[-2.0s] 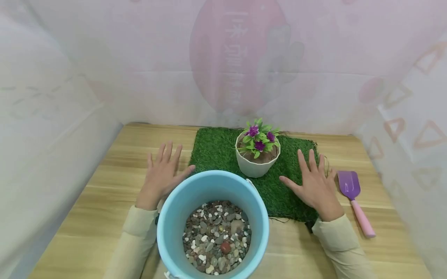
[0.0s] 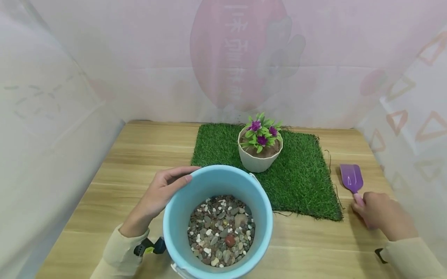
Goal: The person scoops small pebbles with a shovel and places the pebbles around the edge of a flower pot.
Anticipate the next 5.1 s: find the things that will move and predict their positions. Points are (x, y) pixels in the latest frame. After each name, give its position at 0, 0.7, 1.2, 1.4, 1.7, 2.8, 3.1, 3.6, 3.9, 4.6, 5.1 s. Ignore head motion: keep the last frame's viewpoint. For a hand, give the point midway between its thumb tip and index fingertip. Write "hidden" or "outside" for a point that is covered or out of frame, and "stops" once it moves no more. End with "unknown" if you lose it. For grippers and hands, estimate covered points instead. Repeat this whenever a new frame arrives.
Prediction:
purple shovel with pink handle: (355, 194) (357, 190) (360, 185) (361, 184) (361, 181) (352, 171) (351, 169) (346, 165) (339, 166) (314, 170) (288, 182)
right hand: (351, 201) (355, 199) (360, 191) (361, 189) (361, 185) (357, 178) (353, 175) (351, 172) (346, 173) (325, 176) (300, 188)

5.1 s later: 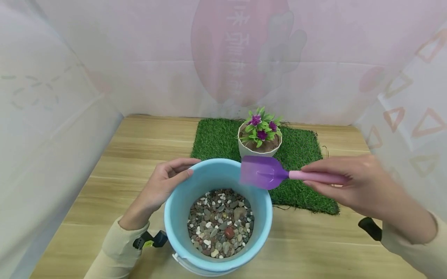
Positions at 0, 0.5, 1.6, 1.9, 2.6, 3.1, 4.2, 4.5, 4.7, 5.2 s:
purple shovel with pink handle: (288, 174) (269, 184) (246, 198) (241, 199) (233, 203) (232, 204) (223, 208) (227, 204) (232, 201) (244, 194)
scoop of small pebbles: hidden hidden hidden hidden hidden hidden (195, 217) (196, 211) (199, 206) (210, 195)
right hand: (300, 181) (269, 190) (243, 197) (239, 199) (234, 204) (230, 206) (223, 210) (230, 206) (237, 202) (250, 197)

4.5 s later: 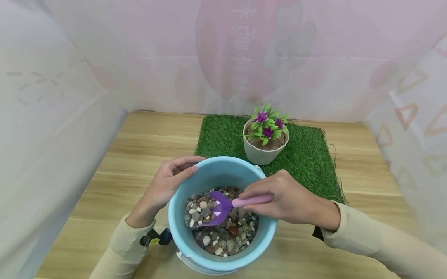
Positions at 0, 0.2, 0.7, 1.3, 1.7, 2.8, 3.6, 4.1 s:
purple shovel with pink handle: (233, 204) (237, 200) (250, 194) (267, 191) (277, 187) (308, 178) (315, 174) (315, 167)
scoop of small pebbles: (200, 210) (204, 205) (215, 194) (232, 186) (243, 180) (274, 167) (285, 161) (288, 154)
right hand: (236, 205) (243, 202) (256, 197) (275, 195) (287, 191) (317, 187) (322, 183) (320, 174)

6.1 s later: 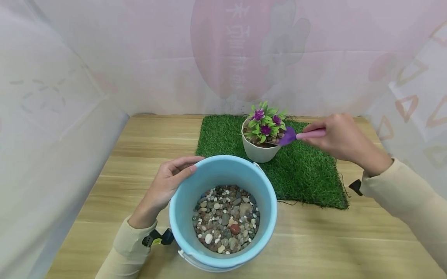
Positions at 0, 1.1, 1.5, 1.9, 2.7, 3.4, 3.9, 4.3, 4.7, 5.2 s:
purple shovel with pink handle: (296, 136) (297, 128) (300, 126) (303, 127) (317, 129) (326, 131) (314, 145) (299, 156) (275, 172) (258, 182)
right hand: (294, 139) (293, 132) (295, 130) (299, 130) (314, 133) (332, 136) (324, 153) (306, 166) (279, 177) (257, 186)

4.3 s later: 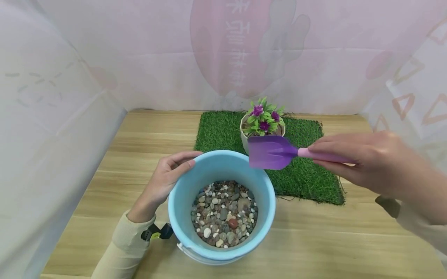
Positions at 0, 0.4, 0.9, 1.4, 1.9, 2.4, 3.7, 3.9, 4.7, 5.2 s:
purple shovel with pink handle: (298, 152) (274, 167) (257, 177) (244, 182) (237, 188) (227, 190) (221, 209) (222, 208) (235, 192) (253, 185)
scoop of small pebbles: hidden hidden hidden hidden hidden hidden (203, 221) (202, 221) (200, 201) (217, 188)
right hand: (305, 161) (278, 172) (256, 182) (244, 187) (240, 189) (229, 195) (216, 210) (218, 209) (239, 194) (259, 189)

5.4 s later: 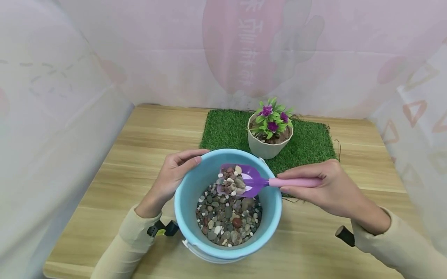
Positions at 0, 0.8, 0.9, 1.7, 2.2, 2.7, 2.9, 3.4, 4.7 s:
purple shovel with pink handle: (268, 182) (298, 173) (304, 173) (320, 168) (316, 161) (315, 155) (314, 150) (307, 143) (304, 132)
scoop of small pebbles: (232, 181) (260, 165) (266, 165) (286, 155) (288, 149) (288, 142) (288, 139) (284, 136) (281, 137)
right hand: (274, 186) (309, 179) (315, 179) (326, 176) (321, 167) (317, 160) (315, 155) (307, 146) (301, 134)

